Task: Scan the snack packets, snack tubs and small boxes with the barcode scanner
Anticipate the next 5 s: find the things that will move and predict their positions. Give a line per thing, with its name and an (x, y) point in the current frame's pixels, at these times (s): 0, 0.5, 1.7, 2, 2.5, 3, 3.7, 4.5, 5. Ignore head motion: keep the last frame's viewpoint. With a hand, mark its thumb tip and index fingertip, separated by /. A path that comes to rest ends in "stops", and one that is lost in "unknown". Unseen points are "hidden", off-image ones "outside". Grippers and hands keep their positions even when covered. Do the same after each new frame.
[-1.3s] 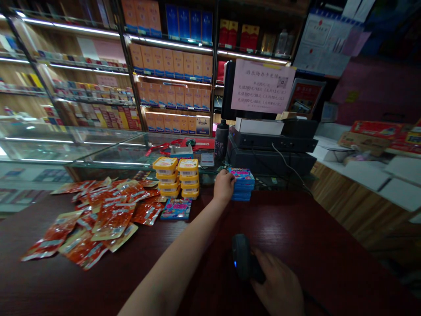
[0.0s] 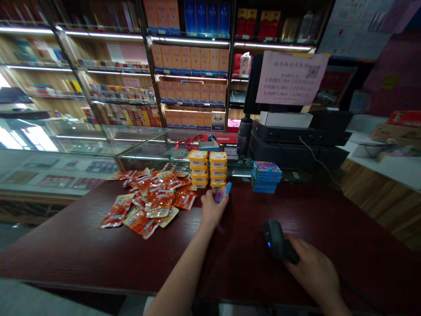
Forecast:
black barcode scanner: (277, 241) (281, 233) (272, 239) (271, 238) (267, 239) (266, 238) (267, 240) (269, 239) (272, 243)
small blue and pink box: (222, 192) (232, 194) (230, 195) (230, 193) (263, 161) (268, 163) stops
yellow snack tub: (218, 157) (218, 157) (218, 157) (218, 157) (218, 157) (218, 157) (218, 157) (224, 159) (220, 198)
left hand: (225, 196)/(219, 193) (230, 202)/(225, 194) (229, 201)/(222, 193) (231, 201)/(222, 189) (253, 167)/(256, 163) (266, 170)/(263, 165) (246, 166)/(247, 164) (217, 167)/(219, 164) (212, 203)/(214, 201)
right hand: (289, 252)/(284, 238) (284, 248)/(282, 236) (284, 250)/(277, 234) (283, 250)/(277, 235) (282, 251)/(273, 234) (282, 252)/(272, 233) (283, 253)/(273, 235) (283, 253)/(275, 237) (272, 260)/(268, 244)

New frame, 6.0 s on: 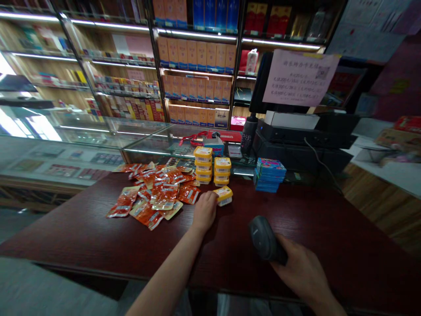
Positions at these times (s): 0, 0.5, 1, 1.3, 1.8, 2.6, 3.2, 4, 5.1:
black barcode scanner: (265, 240) (267, 244) (266, 243) (266, 243) (266, 243) (267, 243) (258, 239) (267, 240) (279, 243)
yellow snack tub: (223, 196) (237, 198) (262, 194) (270, 191) (273, 195) stops
yellow snack tub: (222, 163) (222, 163) (222, 163) (222, 163) (222, 163) (228, 182) (224, 197) (225, 198) (278, 183)
left hand: (216, 201)/(219, 200) (230, 204)/(234, 202) (256, 202)/(255, 192) (262, 196)/(263, 192) (236, 181)/(240, 177) (219, 185)/(223, 182) (218, 202)/(218, 201) (218, 201)/(218, 199) (274, 192)/(273, 192)
right hand: (275, 255)/(268, 238) (282, 255)/(272, 238) (282, 254)/(272, 237) (282, 253)/(272, 236) (282, 255)/(273, 237) (283, 255)/(273, 238) (255, 254)/(253, 239) (279, 255)/(269, 236) (296, 254)/(285, 236)

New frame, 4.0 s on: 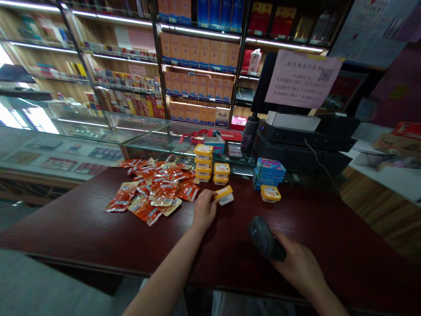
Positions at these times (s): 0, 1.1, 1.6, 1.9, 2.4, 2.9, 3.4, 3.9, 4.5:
black barcode scanner: (265, 239) (277, 243) (277, 242) (277, 242) (278, 243) (278, 243) (279, 239) (260, 240) (267, 244)
yellow snack tub: (224, 196) (277, 184) (277, 188) stops
yellow snack tub: (222, 169) (222, 169) (222, 169) (222, 169) (222, 169) (223, 168) (227, 189) (223, 194) (223, 194)
left hand: (217, 199)/(218, 197) (273, 192)/(272, 192) (271, 195)/(273, 195) (267, 201)/(266, 190) (253, 192)/(253, 189) (216, 173)/(219, 173) (220, 190)/(221, 189) (217, 198)/(217, 198) (216, 198)/(217, 197)
right hand: (276, 254)/(267, 235) (293, 253)/(283, 236) (293, 253)/(283, 235) (293, 253)/(284, 236) (292, 253)/(284, 237) (294, 254)/(284, 236) (292, 252)/(283, 237) (258, 256)/(255, 241) (281, 258)/(269, 240)

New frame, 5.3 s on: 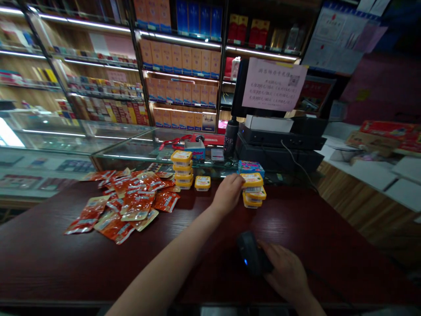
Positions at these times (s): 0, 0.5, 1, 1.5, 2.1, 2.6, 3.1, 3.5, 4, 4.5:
black barcode scanner: (253, 255) (253, 253) (253, 253) (254, 255) (253, 249) (238, 245) (243, 250) (251, 252) stops
yellow snack tub: (203, 183) (203, 183) (203, 183) (204, 185) (203, 200) (201, 201) (200, 200) (200, 197) (254, 174) (262, 174)
left hand: (243, 187)/(245, 185) (252, 189)/(253, 189) (227, 198)/(230, 194) (198, 191)/(201, 190) (196, 205)/(199, 202) (194, 206)/(195, 203) (193, 206)/(194, 203) (193, 203)/(195, 199) (242, 180)/(246, 177) (254, 181)/(257, 178)
right hand: (266, 263)/(257, 244) (268, 260)/(257, 243) (269, 263)/(258, 245) (268, 261)/(259, 245) (266, 260)/(255, 244) (233, 263)/(233, 246) (247, 268)/(242, 251) (267, 263)/(256, 243) stops

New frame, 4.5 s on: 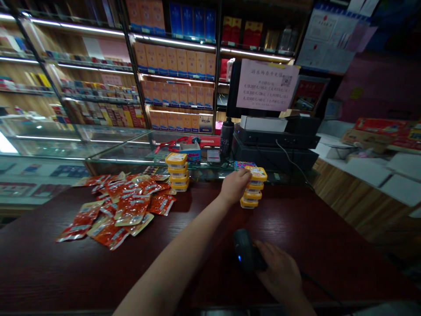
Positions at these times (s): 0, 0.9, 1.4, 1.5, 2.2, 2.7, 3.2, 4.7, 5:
yellow snack tub: (176, 159) (176, 162) (188, 168) (197, 181) (206, 204) (205, 205) (210, 207) (229, 200) (223, 187)
left hand: (249, 181)/(252, 178) (164, 169)/(171, 163) (176, 175)/(180, 171) (184, 187)/(188, 183) (198, 211)/(199, 208) (198, 211)/(199, 208) (201, 214)/(205, 212) (224, 205)/(225, 207) (218, 193)/(221, 192)
right hand: (263, 261)/(253, 244) (262, 264)/(253, 249) (261, 263)/(252, 248) (261, 263)/(252, 248) (235, 267)/(236, 253) (241, 267)/(239, 252) (257, 259)/(252, 243) stops

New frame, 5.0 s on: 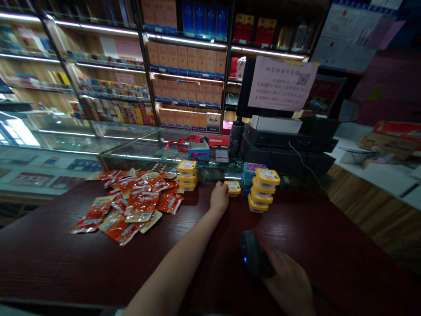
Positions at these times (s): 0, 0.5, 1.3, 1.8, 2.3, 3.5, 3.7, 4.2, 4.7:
black barcode scanner: (253, 255) (254, 257) (254, 256) (252, 250) (243, 253) (248, 254) stops
yellow snack tub: (187, 166) (187, 166) (197, 177) (211, 204) (211, 205) (235, 177) (237, 177) (236, 177) (233, 180)
left hand: (227, 194)/(229, 192) (220, 186)/(224, 179) (187, 180)/(191, 175) (201, 210)/(204, 206) (202, 211)/(204, 207) (227, 181)/(232, 178) (229, 182)/(233, 176) (236, 192)/(230, 177) (233, 193)/(229, 178)
right hand: (267, 266)/(260, 248) (266, 267)/(260, 250) (265, 267)/(260, 252) (252, 267)/(251, 252) (237, 273)/(238, 256) (262, 263)/(255, 247) stops

